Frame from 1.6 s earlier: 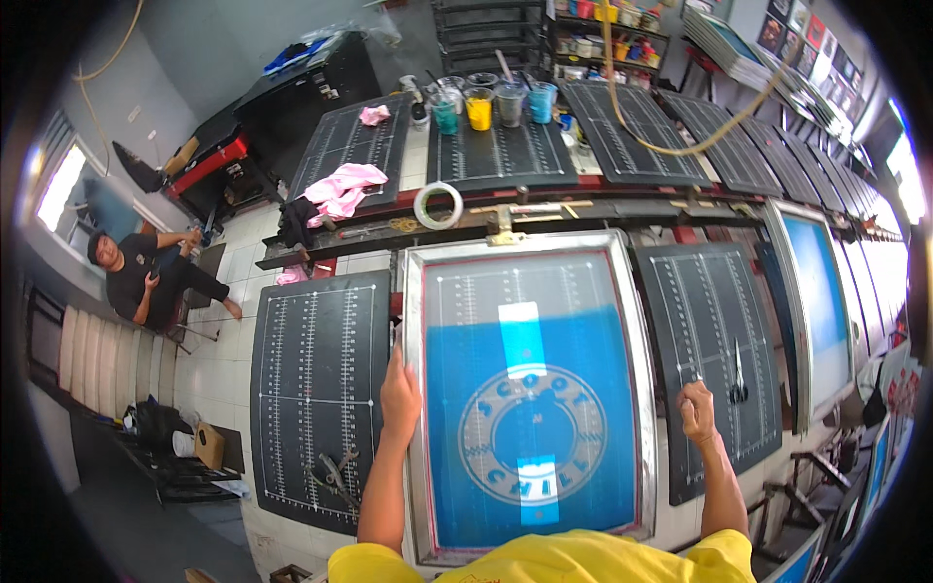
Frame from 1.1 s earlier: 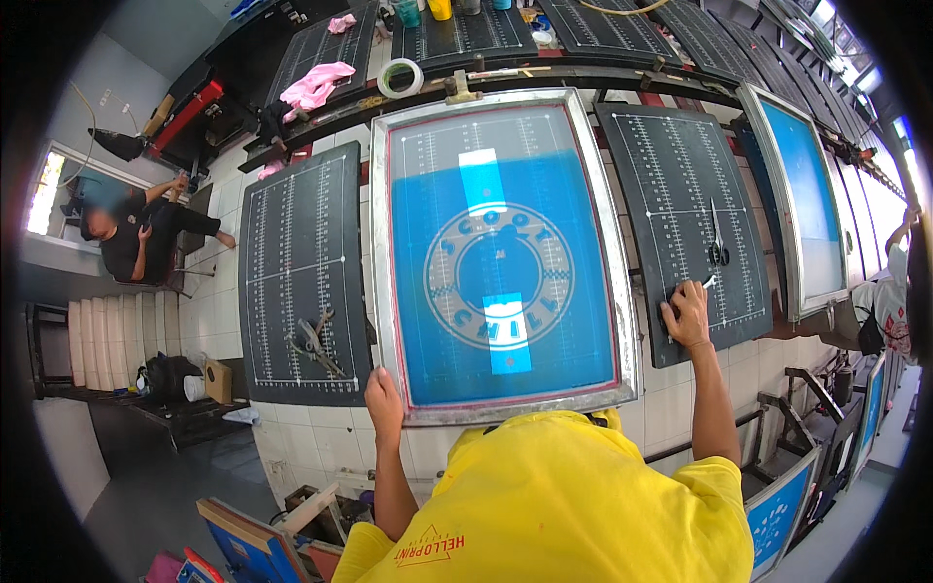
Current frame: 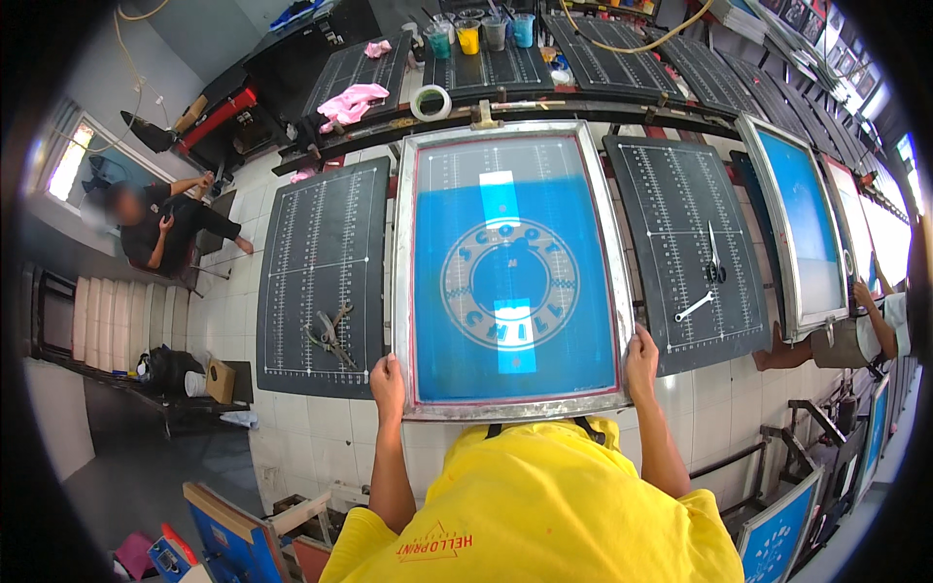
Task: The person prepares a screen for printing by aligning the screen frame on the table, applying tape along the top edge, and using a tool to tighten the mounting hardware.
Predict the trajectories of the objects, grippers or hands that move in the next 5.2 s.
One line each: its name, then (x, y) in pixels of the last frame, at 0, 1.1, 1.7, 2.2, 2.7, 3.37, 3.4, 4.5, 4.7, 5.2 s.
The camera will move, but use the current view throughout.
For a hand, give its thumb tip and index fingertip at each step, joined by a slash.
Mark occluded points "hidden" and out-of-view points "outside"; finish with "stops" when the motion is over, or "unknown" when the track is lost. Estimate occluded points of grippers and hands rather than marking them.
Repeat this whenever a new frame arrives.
right hand: (639, 335)/(636, 323) (638, 338)/(637, 324) (634, 341)/(634, 333) (635, 337)/(632, 333) (639, 346)/(636, 349) (550, 276)/(561, 244) (541, 266)/(553, 234) (498, 234)/(515, 200) (501, 295)/(513, 256) (538, 344)/(546, 307)

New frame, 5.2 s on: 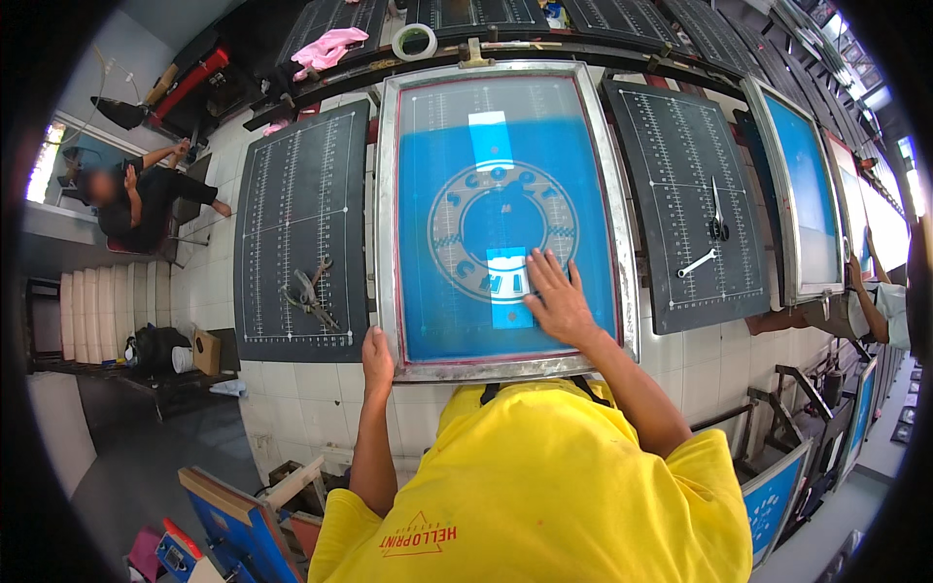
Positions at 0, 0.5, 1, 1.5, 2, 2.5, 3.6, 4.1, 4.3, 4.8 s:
left hand: (376, 328)/(385, 334) (376, 329)/(381, 344) (375, 327)/(383, 345) (374, 327)/(385, 336) (373, 324)/(386, 329) (378, 327)/(377, 320) (508, 186)/(501, 157) (510, 186)/(501, 157) unknown
right hand: (534, 296)/(542, 257) (640, 310)/(643, 295) (639, 310)/(637, 300) (640, 307)/(635, 298) (640, 300)/(634, 290) (640, 302)/(636, 294) (639, 316)/(635, 308) (640, 317)/(636, 309) (641, 311)/(638, 302) (633, 274)/(638, 265)

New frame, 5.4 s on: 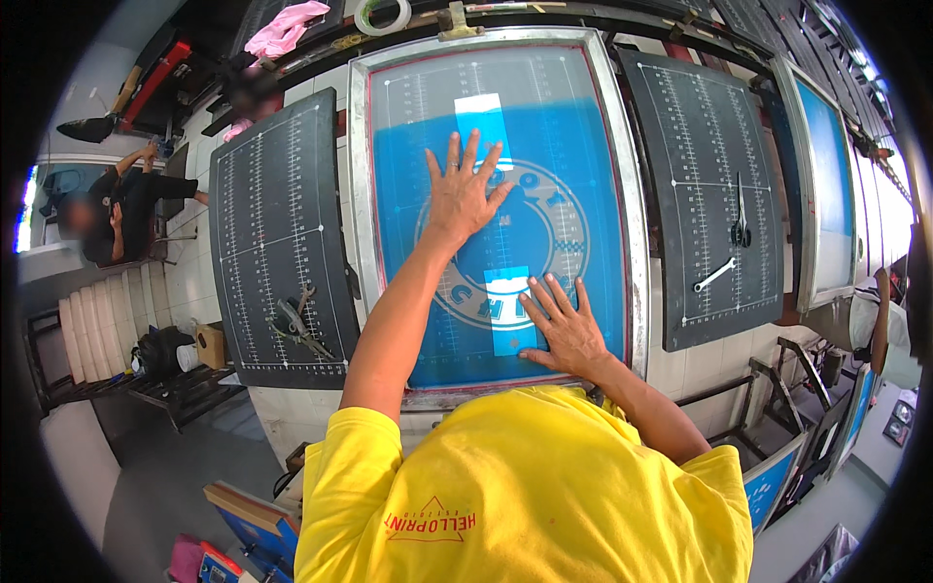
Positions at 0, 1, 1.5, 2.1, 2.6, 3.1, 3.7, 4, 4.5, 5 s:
small silver wrench: (714, 274) (714, 274) (714, 274) (714, 274) (714, 274) (714, 274) (718, 275) (704, 283) (706, 144) (625, 36)
left hand: (511, 186)/(499, 147) (430, 176)/(414, 155) (379, 354)/(383, 352) (375, 338)/(386, 336) (377, 339)/(387, 333) (378, 266)/(381, 263) (350, 209)/(356, 210) (351, 214)/(360, 216) (350, 219)/(360, 221) (349, 230)/(355, 235)
right hand: (522, 356)/(524, 300) (651, 322)/(658, 301) (649, 315)/(647, 300) (651, 307)/(651, 294) (652, 303)/(651, 290) (648, 309)/(655, 293) (701, 298)/(702, 281) (702, 289)/(705, 283) (730, 136)/(724, 126) (660, 27)/(650, 24)

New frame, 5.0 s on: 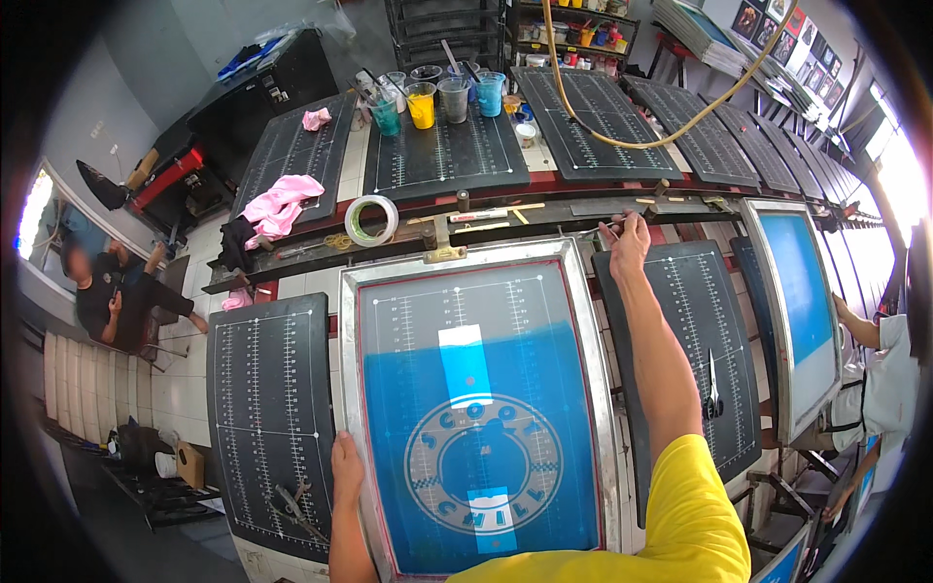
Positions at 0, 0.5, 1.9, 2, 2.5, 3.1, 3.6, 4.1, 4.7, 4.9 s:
aluminum screen frame with blue mesh and round logo: (477, 423) (477, 422) (476, 422) (477, 422) (478, 421) (480, 419) (483, 426) (482, 429) (482, 434) (479, 442)
small silver wrench: (599, 227) (588, 224) (579, 230) (582, 230) (576, 232) (574, 230) (581, 221) (581, 218) (636, 406) (630, 484)
right hand: (633, 213)/(623, 210) (619, 212)/(608, 209) (572, 235)/(573, 238) (573, 235)/(575, 236) (571, 238)/(570, 237) (566, 237)/(573, 236) (569, 226)/(575, 228) (569, 223)/(574, 220) (627, 401)/(630, 394) (627, 477)/(629, 472)

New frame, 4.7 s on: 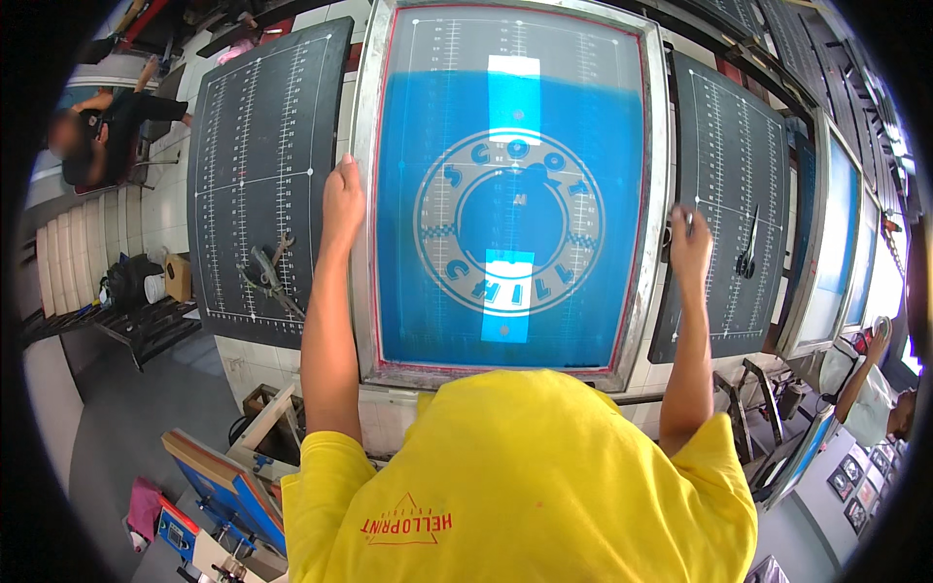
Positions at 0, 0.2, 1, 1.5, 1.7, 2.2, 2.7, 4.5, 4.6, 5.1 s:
small silver wrench: (687, 219) (657, 305) (654, 304) (723, 178) (720, 74) (674, 30) (669, 25) (635, 2) (662, 13) (683, 43)
left hand: (348, 155)/(358, 166) (347, 150)/(358, 164) (346, 150)/(358, 162) (341, 164)/(350, 169) (345, 164)/(351, 170) (341, 172)/(341, 178) (340, 174)/(340, 180) (341, 173)/(344, 179) (342, 174)/(346, 180) (343, 174)/(340, 174)
right hand: (678, 209)/(679, 206) (654, 296)/(654, 294) (652, 298)/(648, 298) (741, 160)/(725, 168) (751, 75)/(733, 77) (708, 27)/(694, 30) (693, 12)/(680, 23) outside/(640, 4) outside/(662, 8) (718, 49)/(695, 39)

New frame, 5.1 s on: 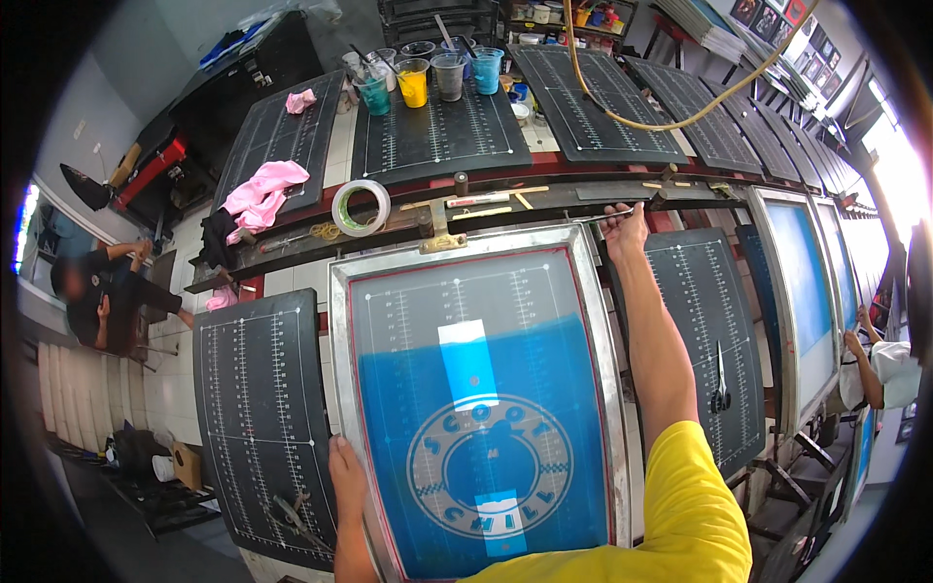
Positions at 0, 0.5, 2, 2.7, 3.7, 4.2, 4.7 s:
aluminum screen frame with blue mesh and round logo: (478, 418) (474, 397) stops
small silver wrench: (608, 216) (600, 220) (588, 201) (600, 209) (598, 216) (591, 210) (591, 211)
left hand: (341, 440)/(338, 434) (487, 288)/(487, 274) (562, 215)/(554, 212) (553, 218)/(567, 220) (550, 218)/(565, 221) (554, 219)/(565, 222) (557, 216)/(562, 209)
right hand: (641, 204)/(617, 206) (634, 205)/(611, 211) (584, 201)/(579, 211) (611, 197)/(599, 204) (610, 203)/(597, 214) (586, 206)/(583, 216) (586, 207)/(583, 214)

